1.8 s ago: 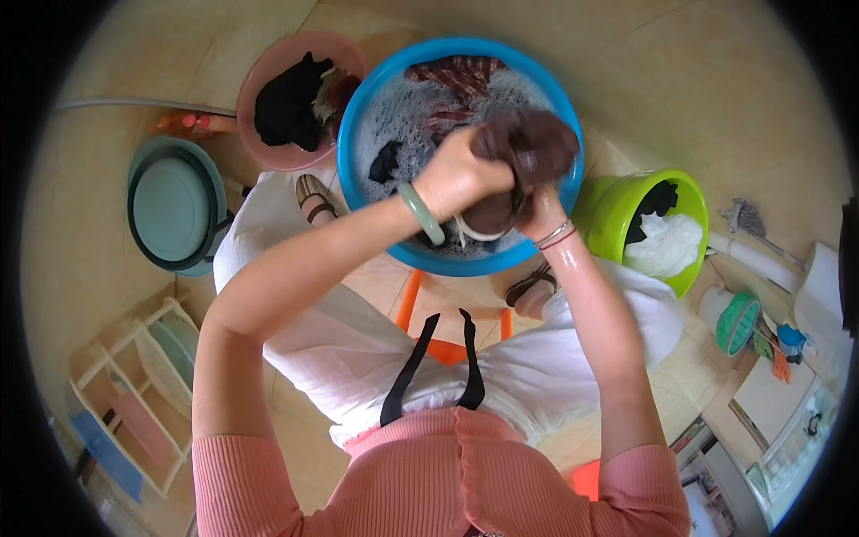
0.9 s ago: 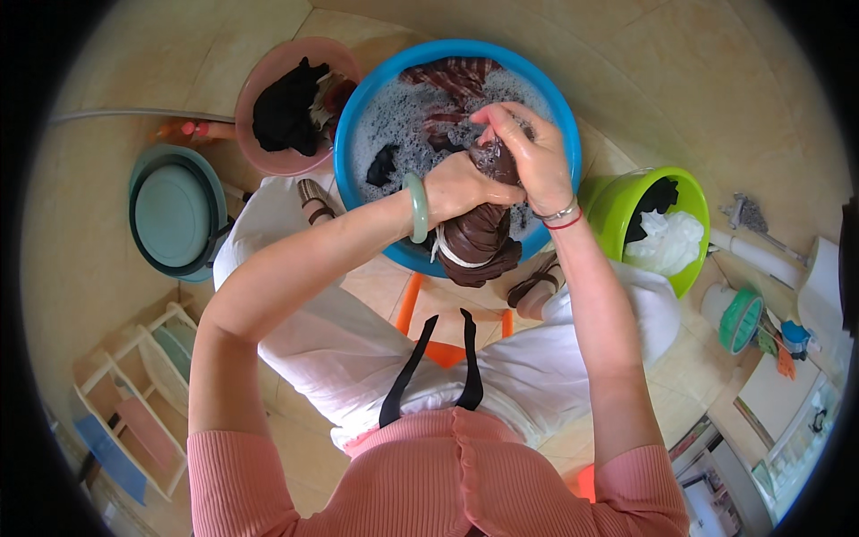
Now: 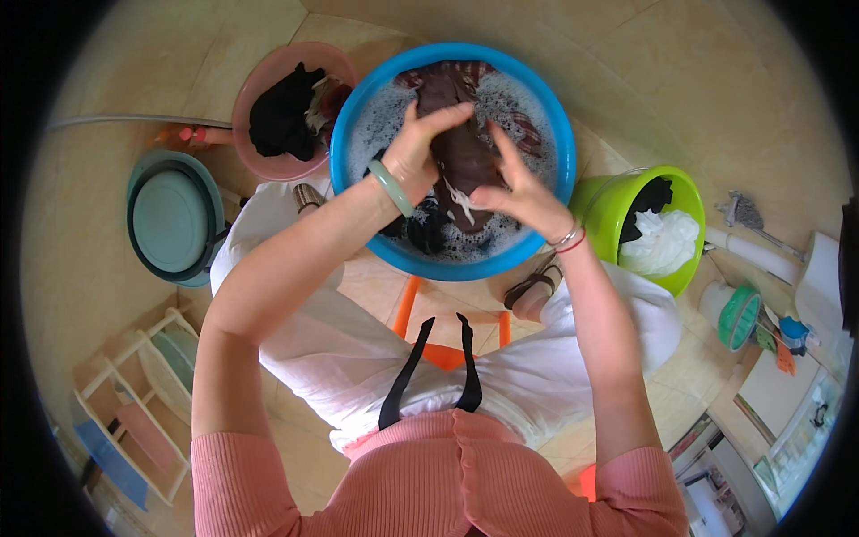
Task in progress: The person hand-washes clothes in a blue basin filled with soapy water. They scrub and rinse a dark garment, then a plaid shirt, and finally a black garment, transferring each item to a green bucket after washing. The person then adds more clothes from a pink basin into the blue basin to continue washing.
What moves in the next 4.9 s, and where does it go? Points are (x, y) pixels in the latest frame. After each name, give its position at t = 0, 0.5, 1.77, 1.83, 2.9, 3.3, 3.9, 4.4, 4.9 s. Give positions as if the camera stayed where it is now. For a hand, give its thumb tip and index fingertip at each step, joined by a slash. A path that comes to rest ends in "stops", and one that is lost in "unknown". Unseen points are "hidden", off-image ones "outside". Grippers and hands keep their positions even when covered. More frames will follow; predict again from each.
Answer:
brown garment with white drawstring: (460, 150) (503, 160) (632, 266) (630, 266) (635, 247) stops
dark garment with white tag: (427, 226) (427, 226) (427, 226) (427, 226) (489, 208) (456, 172) (449, 185) (457, 174) (462, 172)
left hand: (470, 109)/(450, 94) (447, 86)/(468, 122) (613, 239)/(630, 216) (581, 226)/(597, 203) (460, 146)/(490, 147) (446, 155)/(463, 144) (441, 182)/(424, 157) (446, 144)/(455, 150) (433, 146)/(449, 141)
right hand: (471, 192)/(490, 121) (526, 176)/(543, 152) (635, 239)/(641, 240) (618, 223)/(625, 226) (512, 260)/(507, 209) (428, 182)/(459, 164) (467, 191)/(467, 161) (423, 224)/(423, 204) (405, 187)/(420, 180)

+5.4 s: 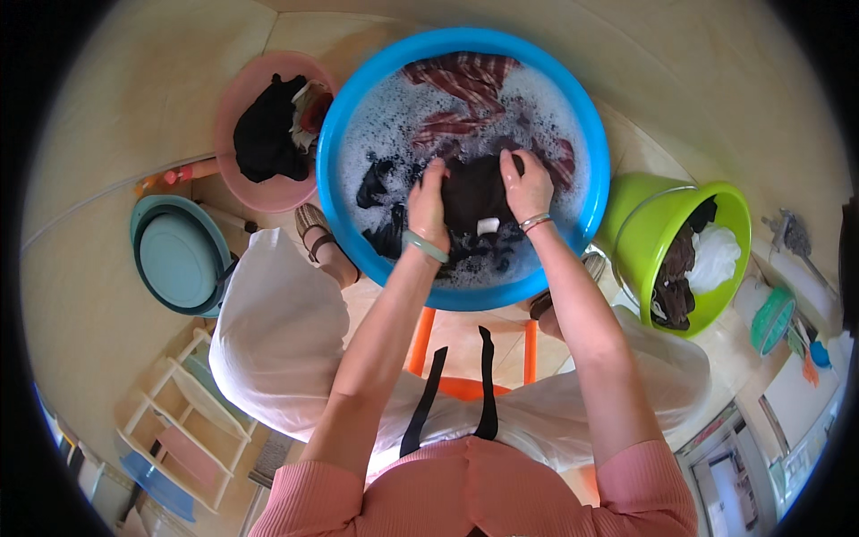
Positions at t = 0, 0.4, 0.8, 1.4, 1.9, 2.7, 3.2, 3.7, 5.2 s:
dark garment with white tag: (474, 196) (467, 206) (450, 210) (445, 205) (462, 189) (453, 212) (441, 206) (462, 193) (521, 237)
left hand: (434, 160)/(446, 171) (444, 167)/(431, 153) (430, 157)/(466, 156) (419, 176)/(438, 165) (418, 160)/(418, 156) (433, 156)/(462, 158) (425, 177)/(441, 174) (433, 156)/(411, 143) (456, 210)/(511, 214)
right hand: (500, 153)/(510, 154) (499, 179)/(508, 163) (415, 295)/(407, 275) (425, 187)/(436, 183) (497, 194)/(493, 168) (384, 252)/(397, 239) (426, 179)/(435, 180) (494, 187)/(509, 166) (533, 211)/(554, 203)

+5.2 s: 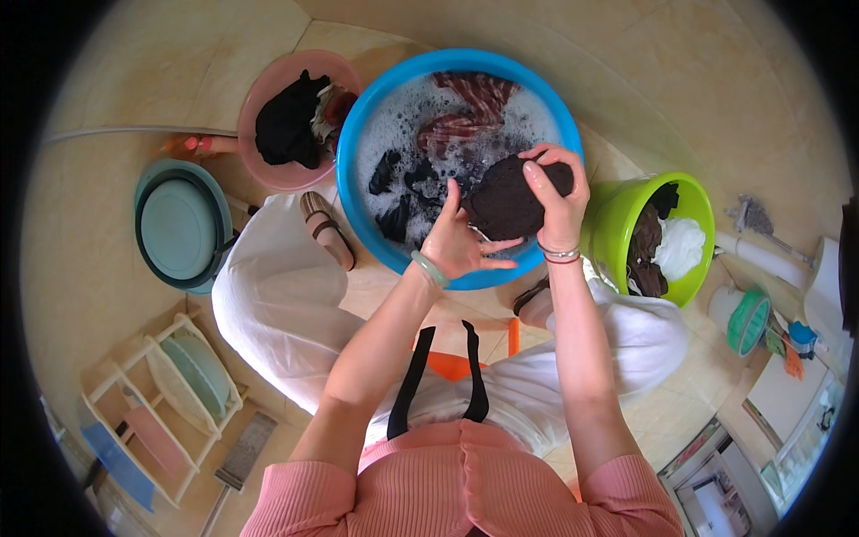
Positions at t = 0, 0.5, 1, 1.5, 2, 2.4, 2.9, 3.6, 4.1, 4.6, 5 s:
dark garment with white tag: (514, 196) (502, 186) (496, 209) (477, 212) (496, 173) (573, 181) (683, 233) (670, 222) stops
red plaid shirt: (470, 107) (470, 107) (470, 107) (470, 107) (470, 107) (470, 107) (470, 107) (470, 107) (467, 131) (472, 120) (471, 149)
left hand: (460, 179)/(503, 192) (523, 193)/(515, 185) (515, 290)/(521, 282) (495, 279)/(504, 274) (481, 130)/(469, 131) (546, 147)/(551, 175) (671, 269)/(657, 231) (435, 224)/(444, 201) (456, 168)/(464, 170) (438, 148)/(452, 146) (436, 152)/(450, 152)
right hand: (524, 168)/(540, 162) (527, 163)/(496, 157) (465, 162)/(464, 182) (439, 174)/(451, 185) (532, 138)/(504, 148) (608, 146)/(606, 145) (709, 212)/(718, 206) (480, 203)/(489, 166) (493, 159)/(489, 162) (409, 176)/(429, 185) (501, 180)/(510, 172)

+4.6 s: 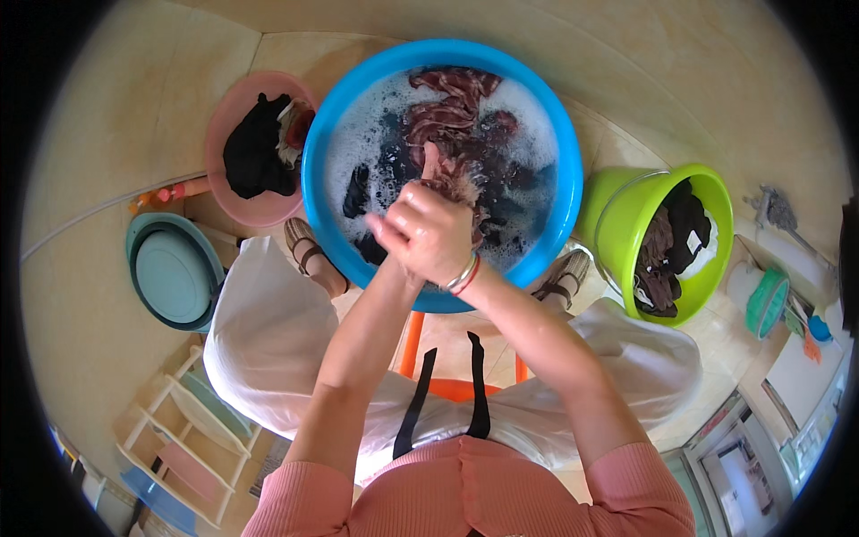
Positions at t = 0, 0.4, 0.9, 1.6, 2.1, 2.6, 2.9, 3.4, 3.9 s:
red plaid shirt: (446, 134) (455, 155) (457, 145) (457, 145) (452, 146) (458, 142) (457, 147) (458, 171) (468, 163)
left hand: (418, 160)/(433, 158) (417, 164)/(435, 159) (438, 148)/(468, 161) (448, 162)/(461, 166) (431, 159)/(454, 159) (421, 145)/(445, 165) (459, 169)/(467, 202) (433, 168)/(417, 148) (430, 133)/(465, 140)
right hand: (376, 218)/(399, 226) (495, 184)/(505, 172) (416, 224)/(424, 218) (484, 155)/(489, 164) (462, 177)/(470, 170) (377, 211)/(401, 214) (473, 171)/(484, 179) (469, 149)/(466, 117) (421, 217)/(429, 217)

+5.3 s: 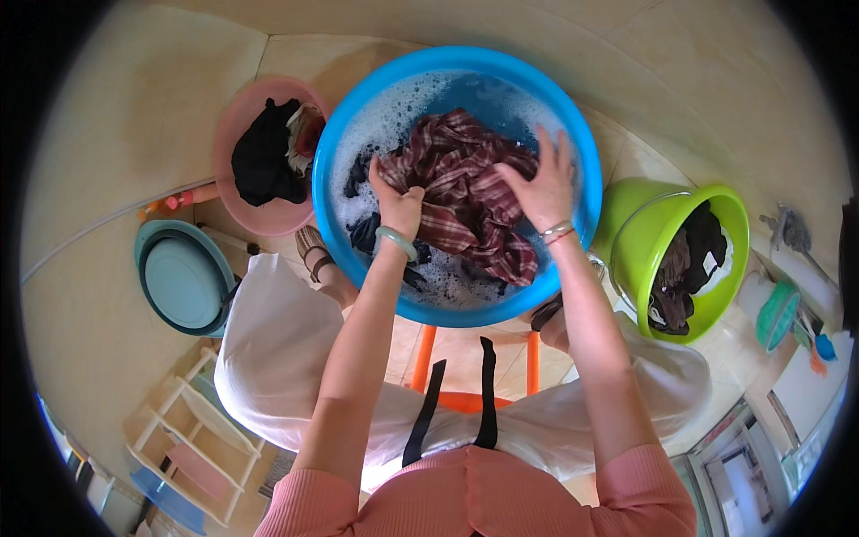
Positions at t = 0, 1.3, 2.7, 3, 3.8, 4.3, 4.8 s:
red plaid shirt: (460, 188) (477, 204) (489, 241) (498, 270) (515, 265) (568, 246) (516, 253)
left hand: (411, 190)/(376, 151) (444, 167)/(458, 166) (550, 349)/(567, 326) (557, 396)/(587, 369) (571, 382)/(568, 352) (579, 376)/(577, 325) (569, 350)/(578, 335)
right hand: (504, 166)/(539, 128) (514, 155)/(525, 167) (518, 214)/(516, 196) (511, 209)/(508, 192) (548, 226)/(543, 208) (558, 239)/(551, 222) (566, 274)/(559, 257)

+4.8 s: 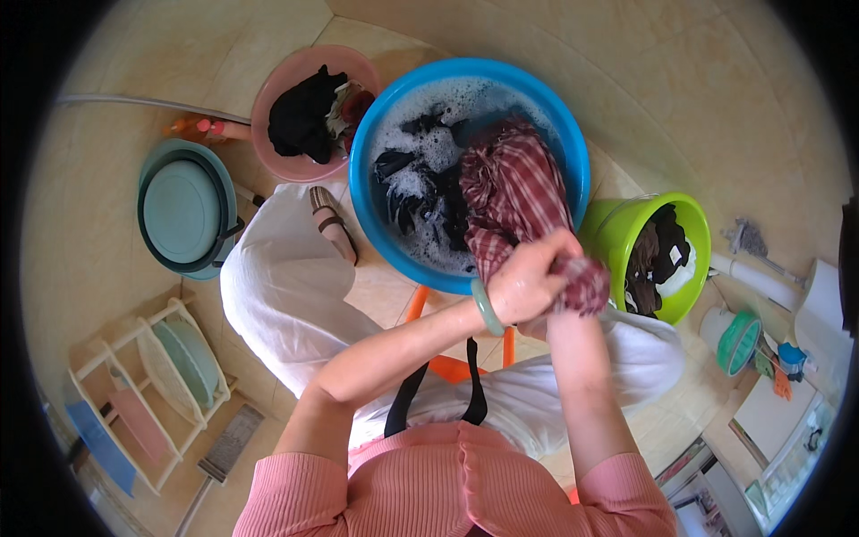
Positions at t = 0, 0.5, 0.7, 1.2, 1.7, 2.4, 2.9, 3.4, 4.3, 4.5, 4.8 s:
red plaid shirt: (523, 208) (530, 215) (529, 213) (519, 196) (520, 208) (511, 187) (506, 185) (510, 181) (501, 201) (531, 186) (540, 182)
left hand: (568, 276)/(576, 260) (541, 229)/(536, 216) (568, 277)/(568, 251) (532, 237)/(536, 215) (533, 234)/(527, 204) (459, 172)/(437, 179) (472, 161)/(462, 165) (499, 200)/(490, 173) (519, 191)/(513, 166) (495, 208)/(487, 162) (472, 182)/(475, 173)
right hand: (558, 239)/(551, 229) (543, 222)/(537, 213) (551, 217)/(544, 207) (534, 200)/(533, 192) (520, 193)/(524, 185) (608, 164)/(588, 157) (549, 147)/(556, 139) (553, 170)/(545, 168) (534, 180)/(536, 179) (591, 160)/(578, 154) (617, 147)/(602, 137)

